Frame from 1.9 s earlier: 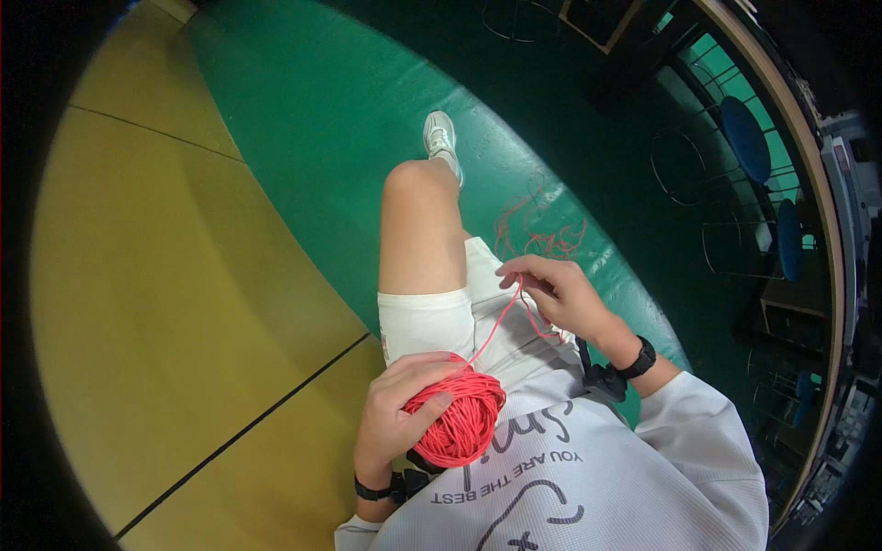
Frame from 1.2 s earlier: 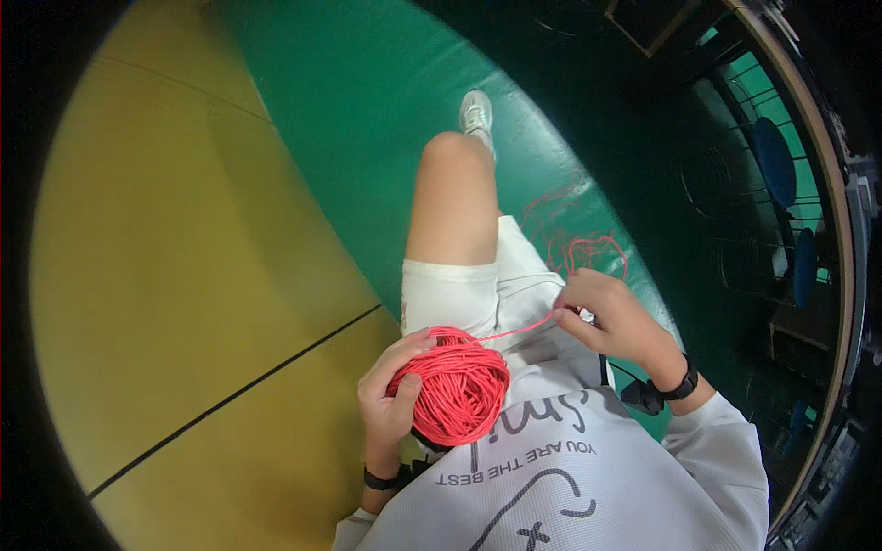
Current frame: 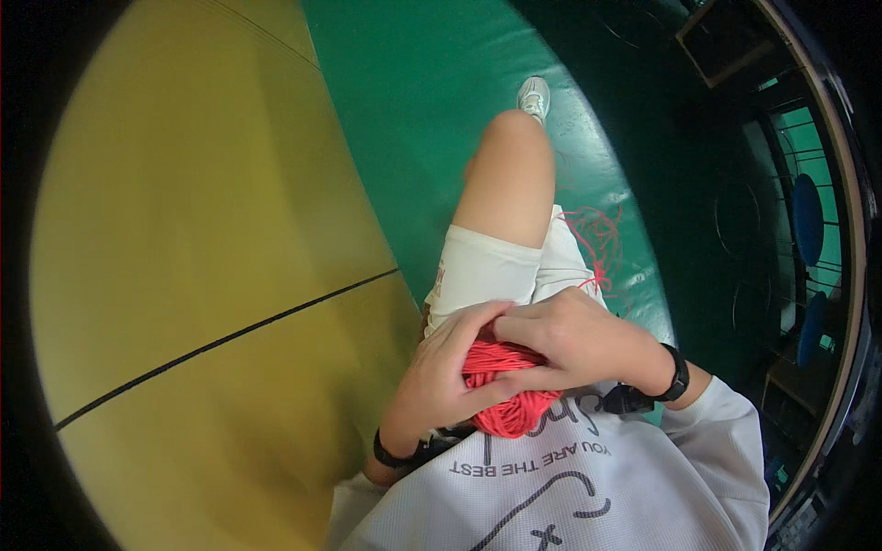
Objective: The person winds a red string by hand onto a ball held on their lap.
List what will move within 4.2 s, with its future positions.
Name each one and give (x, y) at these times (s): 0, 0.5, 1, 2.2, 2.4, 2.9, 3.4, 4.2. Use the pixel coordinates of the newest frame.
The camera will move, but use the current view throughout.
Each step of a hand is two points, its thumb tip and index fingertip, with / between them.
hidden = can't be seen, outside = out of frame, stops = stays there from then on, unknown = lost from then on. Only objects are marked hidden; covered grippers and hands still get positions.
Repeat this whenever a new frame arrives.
ball of red string: (507, 387) (474, 367) (474, 365) (475, 358) (474, 356) (475, 351) (477, 351) (504, 350)
left hand: (505, 371)/(486, 301) (458, 370)/(465, 332) (462, 380)/(441, 315) (433, 358)/(430, 326) (428, 357)/(427, 328) (427, 345)/(425, 328) (447, 347)/(432, 309) (500, 330)/(496, 285)
right hand: (508, 378)/(515, 340) (541, 394)/(553, 348) (518, 372)/(534, 338) (525, 366)/(538, 319) (522, 375)/(537, 325) (522, 345)/(545, 329) (522, 337)/(539, 318) (537, 317)/(541, 309)

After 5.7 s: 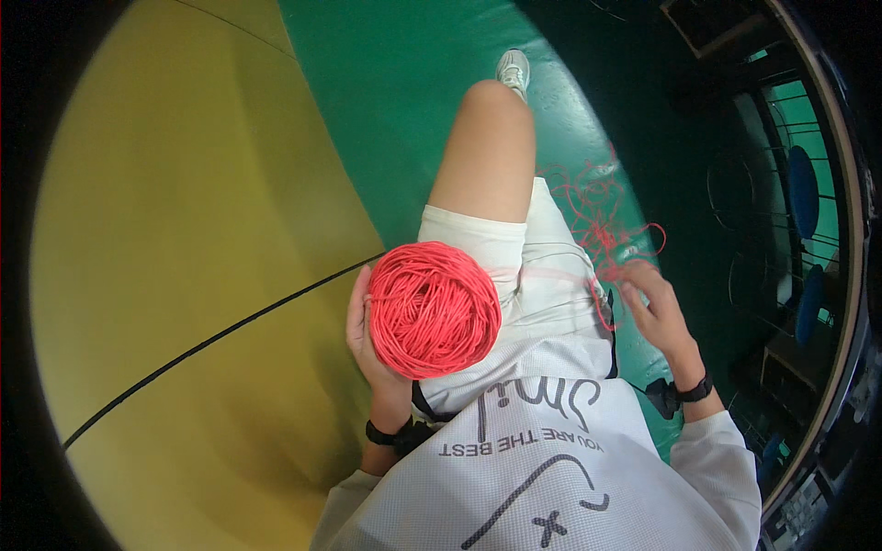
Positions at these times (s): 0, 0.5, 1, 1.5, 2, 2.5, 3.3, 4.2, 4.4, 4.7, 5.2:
ball of red string: (433, 310) (456, 316) (439, 310) (413, 317) (433, 308) (435, 309) (398, 304) (425, 297) (451, 302) (472, 301) (467, 291)
left hand: (374, 298)/(367, 265) (390, 314)/(406, 300) (382, 303)/(391, 286) (360, 304)/(360, 279) (381, 301)/(387, 280) (375, 301)/(388, 285) (360, 300)/(358, 267) (366, 297)/(370, 269) (386, 308)/(399, 288) (434, 316)/(454, 297) (419, 306)/(434, 279)
right hand: (622, 287)/(618, 273) (569, 253)/(575, 222) (677, 215)/(666, 226) (776, 263)/(771, 262) (719, 205)/(708, 231) (700, 181)/(701, 210) (838, 271)/(835, 263) (782, 208)/(780, 200) (632, 237)/(621, 240) (554, 235)/(521, 239) (554, 265)/(536, 290)

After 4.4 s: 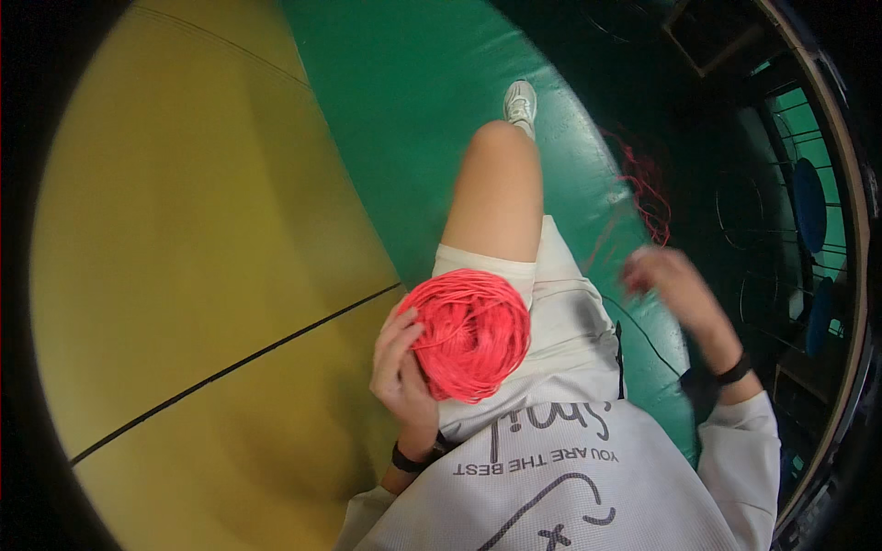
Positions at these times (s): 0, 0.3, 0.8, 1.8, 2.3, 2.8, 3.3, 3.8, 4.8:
ball of red string: (466, 335) (486, 335) (481, 325) (485, 319) (460, 314) (465, 321) (467, 329) (465, 338) (465, 360)
left hand: (402, 340)/(414, 321) (449, 349)/(468, 331) (435, 339)/(449, 313) (492, 378)/(448, 322) (400, 351)/(404, 307) (428, 367)/(392, 291) (446, 394)/(401, 315) (442, 400)/(396, 338) (421, 385)/(416, 349)
right hand: (642, 265)/(631, 269) (565, 269)/(533, 273) (565, 298)/(548, 323) (550, 259)/(535, 277) (529, 256)/(514, 281) (539, 255)/(526, 274) (521, 255)/(505, 276) (511, 258)/(496, 283) (480, 316)/(491, 316)

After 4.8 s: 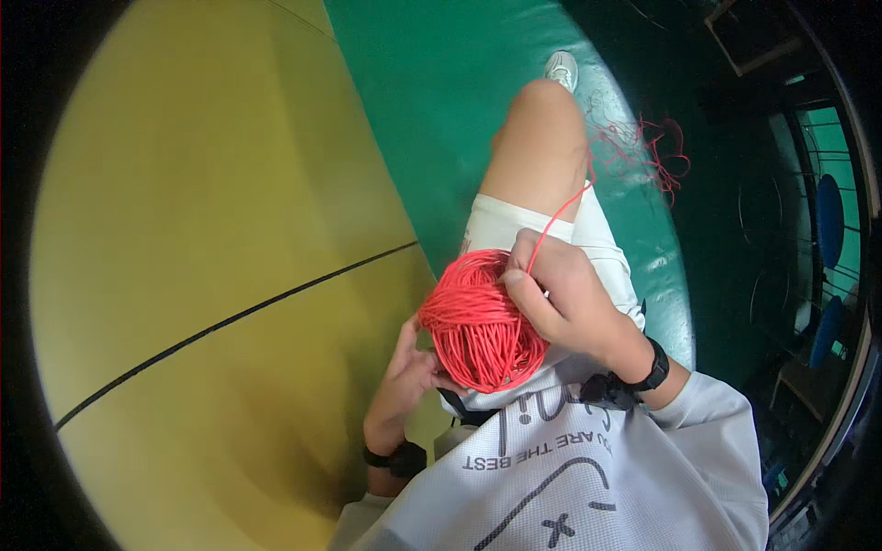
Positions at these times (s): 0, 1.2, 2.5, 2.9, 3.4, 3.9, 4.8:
ball of red string: (484, 322) (512, 342) (503, 348) (510, 358) (497, 358) (507, 349) (520, 376)
left hand: (433, 345)/(429, 307) (476, 350)/(470, 304) (466, 377)/(465, 300) (478, 379)/(478, 305) (463, 371)/(472, 294) (468, 372)/(475, 299) (512, 411)/(522, 391)
right hand: (508, 276)/(519, 278) (510, 281)/(485, 282) (534, 244)/(515, 284) (497, 287)/(503, 298) (481, 303)/(490, 330) (471, 252)/(493, 270) (527, 322)/(511, 317)

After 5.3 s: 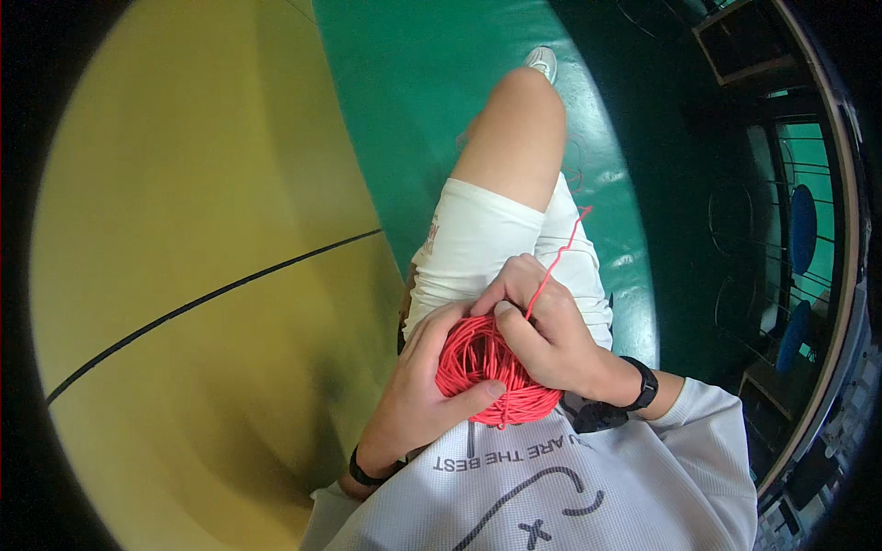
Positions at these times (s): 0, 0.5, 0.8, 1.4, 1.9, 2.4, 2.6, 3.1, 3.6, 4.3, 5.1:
ball of red string: (498, 369) (507, 369) (507, 358) (511, 358) (528, 368) (515, 337) (502, 343) (523, 347) (524, 345) (527, 364) (516, 362)
left hand: (500, 384)/(464, 308) (510, 427)/(495, 342) (511, 426)/(515, 369) (532, 377)/(495, 275) (527, 425)/(536, 341) (517, 408)/(486, 306) (496, 333)/(475, 270) (509, 380)/(513, 320) (503, 391)/(518, 331) (530, 421)/(511, 366) (528, 368)/(491, 297)
right hand: (504, 304)/(495, 311) (498, 277)/(465, 299) (505, 272)/(474, 297) (504, 297)/(516, 289) (506, 269)/(490, 297) (515, 298)/(499, 287) (507, 323)/(498, 296) (516, 256)/(485, 281) (529, 265)/(515, 284) (507, 271)/(498, 296) (516, 266)/(506, 302)

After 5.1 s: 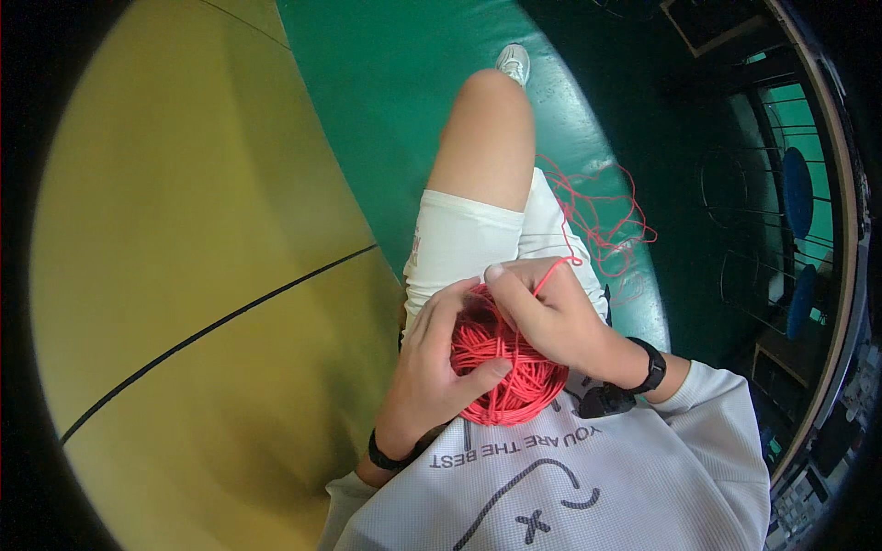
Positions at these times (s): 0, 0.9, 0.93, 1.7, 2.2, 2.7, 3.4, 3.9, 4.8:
ball of red string: (504, 362) (499, 339) (499, 339) (484, 358) (478, 357) (447, 361) (444, 337) (446, 340) (432, 323)
left hand: (516, 367)/(475, 301) (532, 370)/(485, 280) (535, 371)/(491, 283) (495, 406)/(469, 343) (466, 361)/(458, 338) (424, 380)/(405, 367) (392, 344)/(393, 353) (454, 349)/(421, 312) (359, 366)/(368, 333)
right hand: (489, 269)/(487, 305) (497, 298)/(512, 290) (491, 302)/(508, 291) (463, 279)/(470, 301) (466, 302)/(465, 315) (476, 280)/(475, 313) (488, 262)/(485, 291) (444, 272)/(438, 284) (486, 238)/(471, 257)

